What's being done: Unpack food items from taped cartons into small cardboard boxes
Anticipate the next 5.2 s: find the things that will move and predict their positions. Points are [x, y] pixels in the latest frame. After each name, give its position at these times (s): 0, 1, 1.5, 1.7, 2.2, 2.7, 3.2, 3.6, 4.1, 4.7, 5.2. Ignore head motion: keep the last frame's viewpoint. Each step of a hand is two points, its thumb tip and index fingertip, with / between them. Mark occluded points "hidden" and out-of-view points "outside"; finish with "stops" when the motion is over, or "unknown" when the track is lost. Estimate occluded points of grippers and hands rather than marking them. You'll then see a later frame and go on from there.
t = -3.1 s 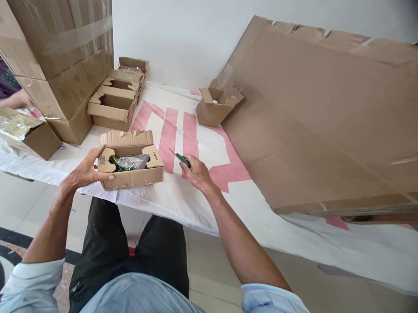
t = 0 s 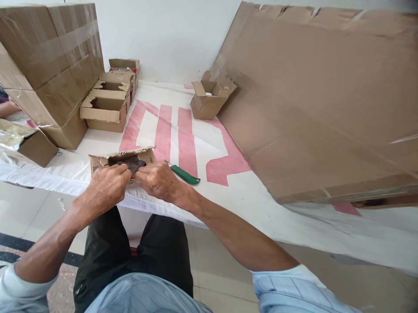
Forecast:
small cardboard box with barcode: [124, 167] [125, 172] [120, 174] [119, 175] [123, 174] [129, 176] [127, 177] [129, 179] [123, 201] stops
green and clear bag of beans: [131, 163] [131, 163] [131, 163] [131, 163] [131, 163] [131, 163] [123, 171] [127, 157] [135, 131] [120, 176] [106, 173]
left hand: [119, 179]/[124, 184] [126, 182]/[127, 179] [112, 181]/[102, 148] [110, 191]/[102, 151] [112, 190]/[103, 153] [115, 192]/[107, 154] [115, 190]/[106, 152] [114, 187]/[104, 149] [104, 163]/[87, 134] [105, 142]/[102, 143] [116, 119]/[103, 114]
right hand: [138, 176]/[140, 186] [138, 190]/[138, 185] [137, 176]/[133, 168] [134, 175]/[133, 177] [155, 162]/[156, 164] [153, 165]/[151, 168] [145, 158]/[146, 163] [146, 122]/[138, 130] [150, 68]/[144, 75] [178, 100]/[177, 107] [133, 181]/[127, 148]

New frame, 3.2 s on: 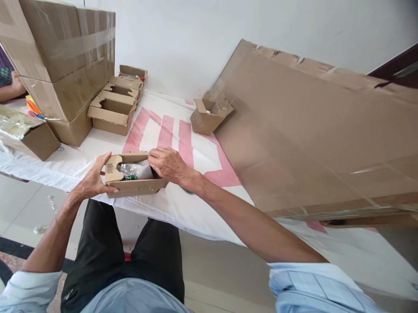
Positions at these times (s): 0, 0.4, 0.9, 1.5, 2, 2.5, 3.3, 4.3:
small cardboard box with barcode: [135, 177] [139, 179] [143, 199] stops
green and clear bag of beans: [136, 170] [157, 158] [180, 135] hidden [166, 187] [192, 158] [146, 139] [177, 124]
left hand: [120, 190]/[114, 151] [119, 187]/[111, 148] [118, 161]/[101, 130] [124, 140]/[117, 141] [140, 119]/[128, 113] [136, 134]/[132, 120] [132, 150]/[126, 139] [138, 149]/[130, 126]
right hand: [151, 161]/[151, 167] [162, 127]/[153, 133] [181, 78]/[173, 83] [216, 109]/[213, 116] [151, 181]/[142, 149] [152, 153]/[149, 144] [133, 136]/[135, 141] [146, 140]/[147, 138]

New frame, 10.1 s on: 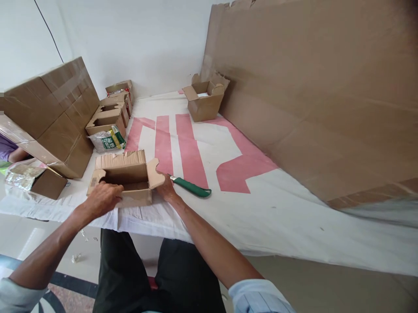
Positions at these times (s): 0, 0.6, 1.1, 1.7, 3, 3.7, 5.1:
green utility knife: [191, 187] [191, 187] [191, 187] [191, 187] [191, 187] [191, 187] [185, 170]
small cardboard box with barcode: [125, 182] [102, 148] [102, 154] [98, 153] stops
small taped cardboard box: [39, 181] [39, 181] [39, 181] [61, 190] [126, 200] [120, 203] [105, 215]
left hand: [117, 197]/[119, 198] [96, 158]/[97, 156] [98, 170]/[100, 152] [62, 203]/[71, 171] [119, 193]/[113, 178] [96, 200]/[94, 197] [106, 211]/[110, 201]
right hand: [149, 174]/[149, 180] [151, 175]/[154, 182] [151, 179]/[153, 185] [152, 180]/[153, 185] [152, 182]/[154, 187] [157, 175]/[155, 178] [183, 175]/[186, 180]

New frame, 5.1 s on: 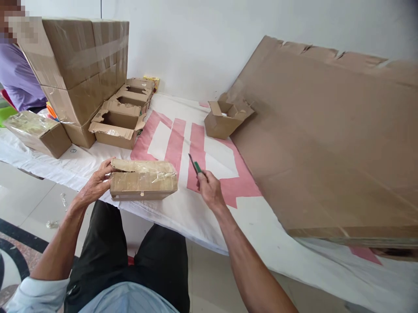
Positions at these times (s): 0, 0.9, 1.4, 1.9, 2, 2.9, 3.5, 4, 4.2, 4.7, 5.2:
green utility knife: [198, 169] [158, 168] [148, 160] [147, 160] [148, 159] [194, 187] [205, 196] stops
left hand: [122, 181]/[126, 174] [120, 183]/[127, 176] [120, 180]/[123, 170] [124, 180]/[123, 170] [124, 179]/[123, 169] [124, 179]/[127, 167] [125, 175]/[120, 149] [124, 174]/[121, 150] [124, 176]/[122, 147] [124, 174]/[123, 152] [126, 182]/[125, 161]
right hand: [196, 171]/[195, 178] [158, 170]/[154, 175] [151, 161]/[158, 169] [144, 162]/[160, 167] [144, 163]/[159, 166] [192, 188]/[190, 186] [159, 151]/[159, 142] [161, 155]/[161, 146] [162, 156]/[162, 146] [170, 152]/[167, 144] [162, 190]/[158, 187]

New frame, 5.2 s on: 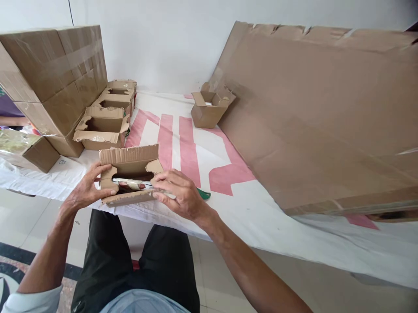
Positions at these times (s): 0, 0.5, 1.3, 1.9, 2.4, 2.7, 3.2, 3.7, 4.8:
white Super Meal snack packet: [133, 183] [133, 183] [133, 183] [133, 183] [133, 183] [133, 183] [126, 183] [130, 179] [141, 144]
left hand: [116, 190]/[114, 168] [126, 185]/[122, 191] [120, 197]/[109, 173] [123, 198]/[112, 176] [122, 196]/[113, 180] [123, 199]/[111, 180] [123, 199]/[109, 178] [124, 200]/[110, 178] [118, 181]/[105, 165]
right hand: [152, 193]/[148, 190] [145, 209]/[143, 195] [144, 198]/[144, 188] [150, 176]/[152, 161] [172, 170]/[169, 163] [164, 174]/[156, 167] [141, 181]/[146, 183] [140, 181]/[142, 181] [159, 136]/[171, 150]

